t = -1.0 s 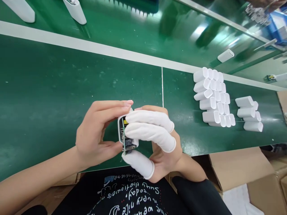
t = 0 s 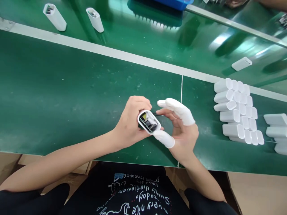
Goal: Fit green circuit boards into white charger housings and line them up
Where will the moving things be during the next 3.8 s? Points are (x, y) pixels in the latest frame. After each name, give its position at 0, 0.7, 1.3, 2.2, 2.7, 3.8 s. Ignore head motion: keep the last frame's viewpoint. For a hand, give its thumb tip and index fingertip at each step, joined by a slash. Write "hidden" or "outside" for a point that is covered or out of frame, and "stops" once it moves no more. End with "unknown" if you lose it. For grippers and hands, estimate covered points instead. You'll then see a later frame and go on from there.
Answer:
white charger housing: (148, 122) (146, 117) (147, 117) (154, 119) (153, 119) (148, 117)
green circuit board: (148, 122) (145, 118) (147, 118) (156, 120) (155, 119) (151, 118)
left hand: (165, 129)/(151, 113) (152, 121)/(153, 112) (148, 122)/(153, 113) (148, 122)/(155, 117) (148, 123)/(155, 119) (149, 119)/(151, 111)
right hand: (149, 128)/(165, 100) (151, 126)/(153, 112) (151, 125)/(148, 116) (160, 118)/(155, 119) (160, 115)/(155, 115) (162, 116)/(156, 117)

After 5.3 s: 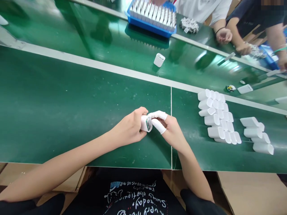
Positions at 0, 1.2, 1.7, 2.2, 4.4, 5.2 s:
white charger housing: (146, 124) (95, 45) stops
green circuit board: (148, 124) (94, 41) stops
white charger housing: (207, 112) (207, 112) (207, 112) (208, 111) (146, 115) (153, 138)
green circuit board: (231, 88) (231, 88) (231, 88) (231, 88) (163, 103) (158, 126)
left hand: (142, 125)/(148, 115) (147, 124)/(154, 120) (146, 123)/(153, 117) (145, 123)/(152, 119) (152, 127)/(148, 103) (160, 147)/(161, 140)
right hand: (151, 121)/(147, 119) (179, 77)/(185, 73) (208, 113)/(204, 114) (212, 113)/(208, 114) (164, 105)/(163, 97) (163, 134)/(171, 116)

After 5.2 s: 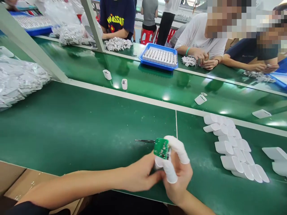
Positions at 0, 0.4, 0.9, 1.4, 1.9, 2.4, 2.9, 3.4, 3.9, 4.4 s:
white charger housing: (159, 161) (152, 139) (160, 147) (159, 147) (162, 148) (164, 147) (156, 143) (150, 146) (147, 146) (151, 144)
green circuit board: (161, 149) (168, 151) (161, 158) (159, 156) (160, 154) (164, 149) (156, 144) (150, 146) (148, 147) (152, 145)
left hand: (165, 172)/(166, 165) (153, 150)/(157, 132) (156, 158)/(160, 140) (155, 159)/(161, 140) (160, 162)/(162, 139) (158, 154)/(162, 138) (157, 151)/(155, 140) (155, 151)/(146, 145) (153, 149)/(147, 143) (153, 147)/(149, 140)
right hand: (166, 157)/(173, 141) (172, 165)/(180, 148) (165, 170)/(163, 160) (159, 166)/(158, 156) (157, 165)/(158, 155) (154, 163)/(161, 131) (150, 157)/(160, 132) (151, 154)/(152, 146) (151, 152)/(150, 144) (158, 146)/(154, 144)

